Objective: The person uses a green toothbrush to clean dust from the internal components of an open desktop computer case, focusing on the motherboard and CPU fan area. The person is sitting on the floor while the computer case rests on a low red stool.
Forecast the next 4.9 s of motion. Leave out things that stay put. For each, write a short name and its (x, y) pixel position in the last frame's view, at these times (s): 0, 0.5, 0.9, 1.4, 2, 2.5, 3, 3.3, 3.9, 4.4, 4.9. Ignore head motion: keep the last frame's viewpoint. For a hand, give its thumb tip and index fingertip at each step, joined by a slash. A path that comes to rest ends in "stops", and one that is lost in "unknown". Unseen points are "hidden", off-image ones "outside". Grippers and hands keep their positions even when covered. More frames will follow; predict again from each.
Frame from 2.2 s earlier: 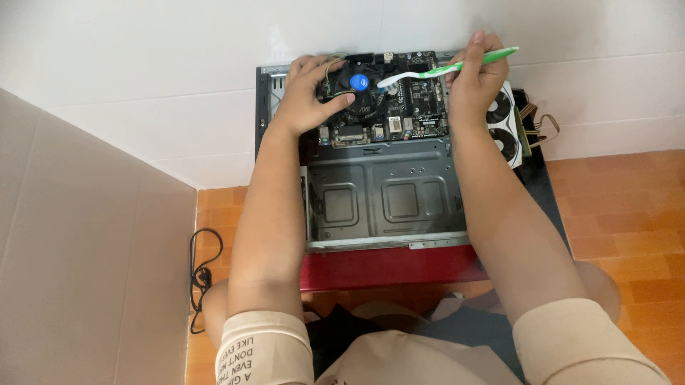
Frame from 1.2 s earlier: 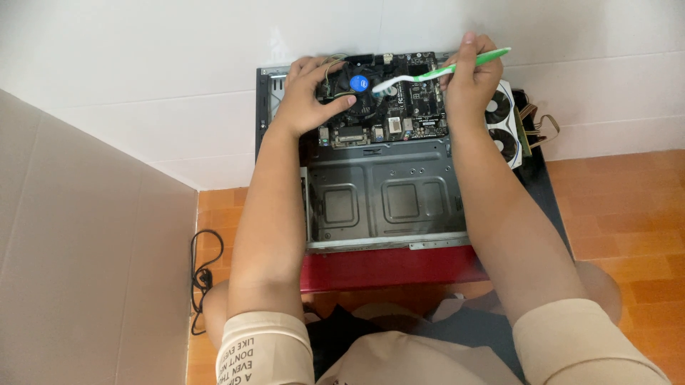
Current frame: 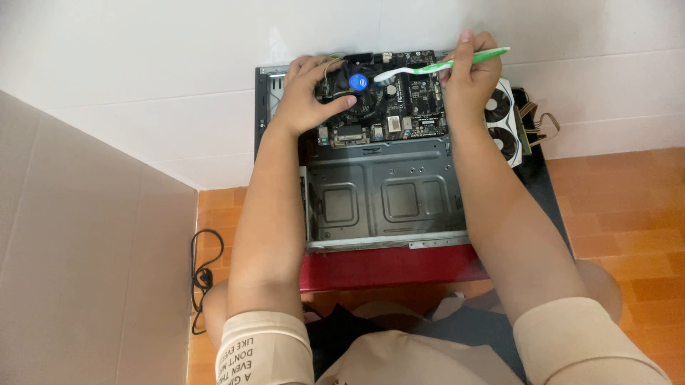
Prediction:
green and white toothbrush: (441, 66) (438, 70) (441, 67) (444, 65) (440, 69) (435, 72) (438, 72) (440, 74) (464, 59) (445, 53) (437, 60)
right hand: (467, 34)/(457, 56) (461, 36)/(453, 61) (465, 35)/(456, 59) (471, 33)/(463, 55) (466, 35)/(457, 59) (454, 38)/(449, 65) (461, 37)/(453, 65) (465, 36)/(449, 63) (510, 25)/(490, 50) (484, 28)/(467, 44) (466, 30)/(460, 48)

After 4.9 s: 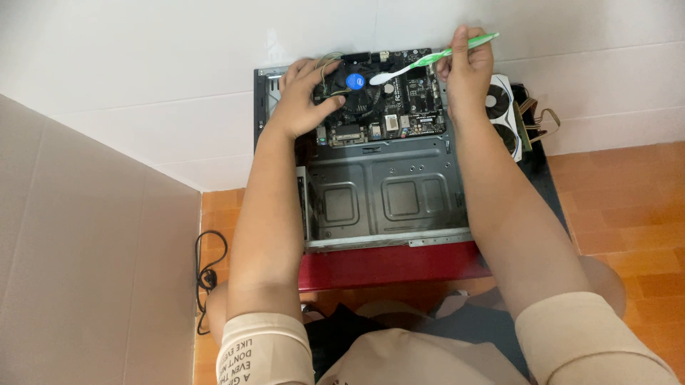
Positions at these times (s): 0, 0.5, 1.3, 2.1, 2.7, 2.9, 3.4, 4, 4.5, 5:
right hand: (462, 28)/(456, 45) (453, 31)/(455, 57) (461, 29)/(458, 56) (464, 29)/(462, 51) (455, 30)/(455, 57) (469, 26)/(466, 51) (454, 32)/(453, 58) (462, 28)/(461, 53) (456, 31)/(455, 59) (457, 30)/(455, 57)

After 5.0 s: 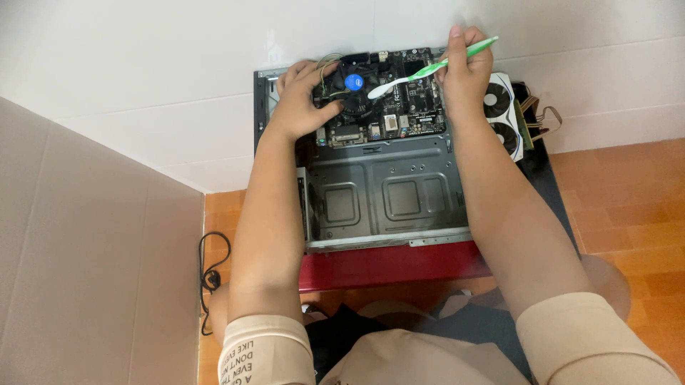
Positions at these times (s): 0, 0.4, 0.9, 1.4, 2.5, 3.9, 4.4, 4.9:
right hand: (456, 29)/(454, 56) (459, 27)/(456, 51) (454, 27)/(454, 53) (454, 28)/(452, 55) (463, 25)/(459, 51) (460, 27)/(457, 52) (461, 28)/(458, 52) (455, 28)/(447, 44)

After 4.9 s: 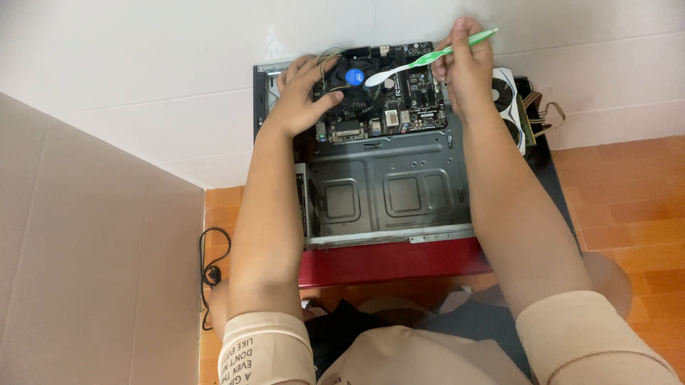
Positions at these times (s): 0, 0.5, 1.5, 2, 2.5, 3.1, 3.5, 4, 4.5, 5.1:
green and white toothbrush: (431, 57) (411, 71) (442, 54) (440, 53) (442, 55) (447, 46) (447, 56) (454, 49) (455, 44) (447, 36)
left hand: (339, 97)/(339, 59) (336, 77)/(338, 58) (334, 72)/(337, 51) (328, 69)/(337, 59) (336, 74)/(338, 58) stops
right hand: (458, 22)/(450, 37) (414, 56)/(418, 63) (456, 23)/(455, 36) (465, 20)/(452, 38) (459, 23)/(456, 40) (469, 20)/(463, 37) (464, 22)/(460, 44) (476, 20)/(470, 32) (479, 22)/(474, 30) (465, 21)/(463, 31)

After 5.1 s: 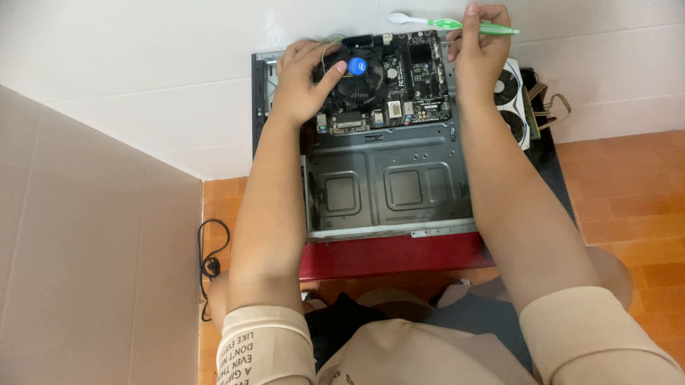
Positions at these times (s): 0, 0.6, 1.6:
green and white toothbrush: (454, 25) (440, 32) (407, 38)
right hand: (473, 8)/(470, 19) (455, 14)/(443, 31) (421, 28)/(405, 37)

